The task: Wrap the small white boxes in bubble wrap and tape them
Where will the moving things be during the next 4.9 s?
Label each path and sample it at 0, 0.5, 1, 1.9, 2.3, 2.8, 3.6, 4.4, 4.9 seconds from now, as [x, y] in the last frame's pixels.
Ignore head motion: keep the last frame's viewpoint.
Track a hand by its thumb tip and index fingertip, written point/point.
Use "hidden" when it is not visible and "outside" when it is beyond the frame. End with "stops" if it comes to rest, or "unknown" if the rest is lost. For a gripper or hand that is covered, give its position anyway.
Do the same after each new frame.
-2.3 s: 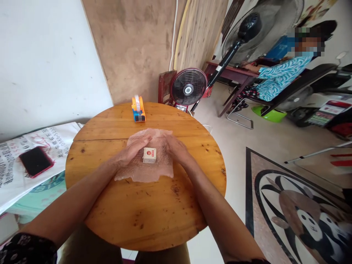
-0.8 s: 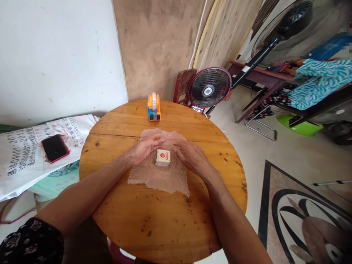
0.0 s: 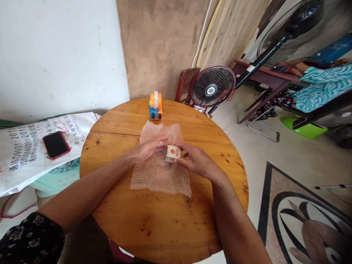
small white box with red logo: [173, 154] [206, 159] [210, 160] stops
left hand: [165, 143]/[171, 139] [168, 169]/[177, 148] unknown
right hand: [175, 159]/[171, 149] [208, 161]/[208, 153] [165, 156]/[158, 148] [172, 148]/[171, 140] [172, 148]/[171, 139] [173, 148]/[174, 139] [174, 149]/[176, 143] [180, 146]/[176, 141] [184, 148]/[181, 146]

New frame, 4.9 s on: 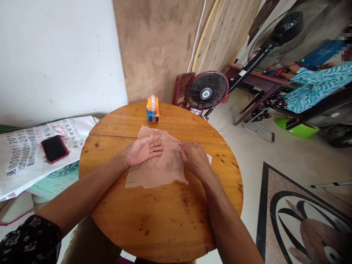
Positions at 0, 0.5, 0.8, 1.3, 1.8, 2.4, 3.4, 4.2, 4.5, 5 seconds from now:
small white box with red logo: [208, 159] [201, 159] [202, 157] [158, 156] stops
left hand: [154, 135]/[162, 137] [155, 136]/[162, 137] [155, 135]/[162, 137] [150, 129]/[163, 137] [150, 129]/[160, 134] [153, 132]/[161, 138] [155, 134]/[161, 140] [156, 136]/[162, 141] [155, 133]/[160, 137] [148, 192]/[158, 180]
right hand: [180, 149]/[178, 147] [201, 164]/[201, 152] [198, 163]/[198, 153] [157, 163]/[157, 156] unknown

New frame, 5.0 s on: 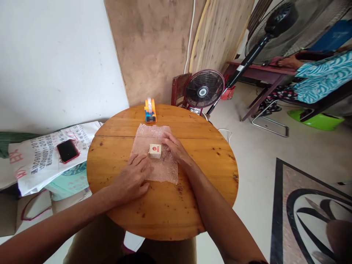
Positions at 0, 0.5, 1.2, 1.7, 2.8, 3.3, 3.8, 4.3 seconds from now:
small white box with red logo: [155, 151] [155, 151] [155, 151] [155, 162] stops
sheet of bubble wrap: [155, 154] [156, 146] [156, 147] [156, 154] [154, 154] [154, 153] [151, 154] [150, 155]
left hand: [145, 181]/[154, 171] [148, 160]/[149, 161] [154, 151]/[152, 152] [152, 159]/[151, 158] [152, 158]/[151, 154] [153, 157]/[152, 155] [142, 158]/[140, 154] [138, 163]/[133, 160]
right hand: [164, 140]/[161, 132] [160, 138]/[156, 144] [163, 137]/[158, 148] [159, 151]/[159, 156] [159, 156]/[160, 154] [154, 159]/[154, 161] [152, 158]/[145, 158] [152, 158]/[145, 157]

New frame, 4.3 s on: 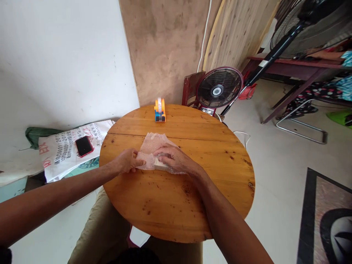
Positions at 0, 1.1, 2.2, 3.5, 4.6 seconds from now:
sheet of bubble wrap: [158, 154] [164, 153] [171, 153] stops
left hand: [146, 162]/[141, 159] [163, 159]/[158, 158] [161, 162]/[162, 160] [162, 162]/[161, 160] [162, 163]/[165, 160]
right hand: [160, 157]/[153, 156] [160, 156]/[160, 156] [165, 145]/[158, 139] [176, 161]/[185, 150] [174, 156]/[177, 157]

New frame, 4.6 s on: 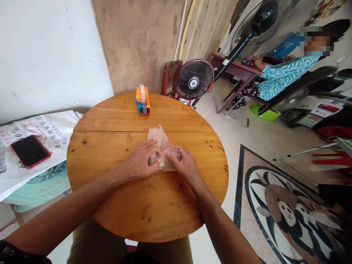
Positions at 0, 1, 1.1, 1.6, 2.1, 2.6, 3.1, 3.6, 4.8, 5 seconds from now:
left hand: [155, 162]/[158, 159] [154, 161]/[159, 158] [154, 161]/[159, 158] [156, 161]/[156, 149] [159, 157]/[155, 148] [155, 158]/[158, 145] [155, 159]/[158, 144] [155, 159]/[159, 143] [155, 158]/[160, 155] [155, 158]/[160, 156]
right hand: [167, 153]/[169, 153] [165, 151]/[164, 147] [163, 151]/[163, 146] [165, 152]/[161, 143] [166, 160]/[158, 143] [168, 130]/[166, 122] [163, 129]/[160, 130] [155, 131]/[157, 133] [154, 129]/[158, 129] [153, 127]/[156, 126]

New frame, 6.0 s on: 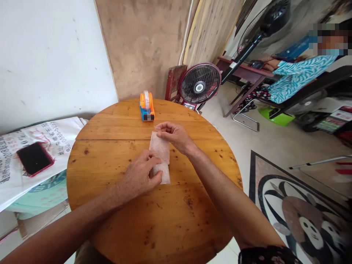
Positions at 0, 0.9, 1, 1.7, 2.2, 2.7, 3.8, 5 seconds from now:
small white box with red logo: [161, 174] [159, 176] [158, 176] [159, 179] [155, 173] [155, 169] [160, 176] [157, 172]
sheet of bubble wrap: [161, 158] [159, 175] [158, 176] [160, 178] [154, 170] [155, 166] [159, 174] [156, 172]
left hand: [158, 171]/[161, 163] [154, 173]/[161, 169] [150, 182]/[162, 167] [158, 181]/[167, 168] [156, 165]/[157, 165] [154, 155]/[156, 163] [162, 180]/[165, 168] [159, 170]/[158, 167]
right hand: [156, 135]/[157, 130] [164, 181]/[160, 172] [164, 181]/[161, 172] [168, 184]/[158, 181] [161, 156]/[158, 159] [154, 172]/[155, 153] [165, 162]/[162, 158] [158, 158]/[154, 159]

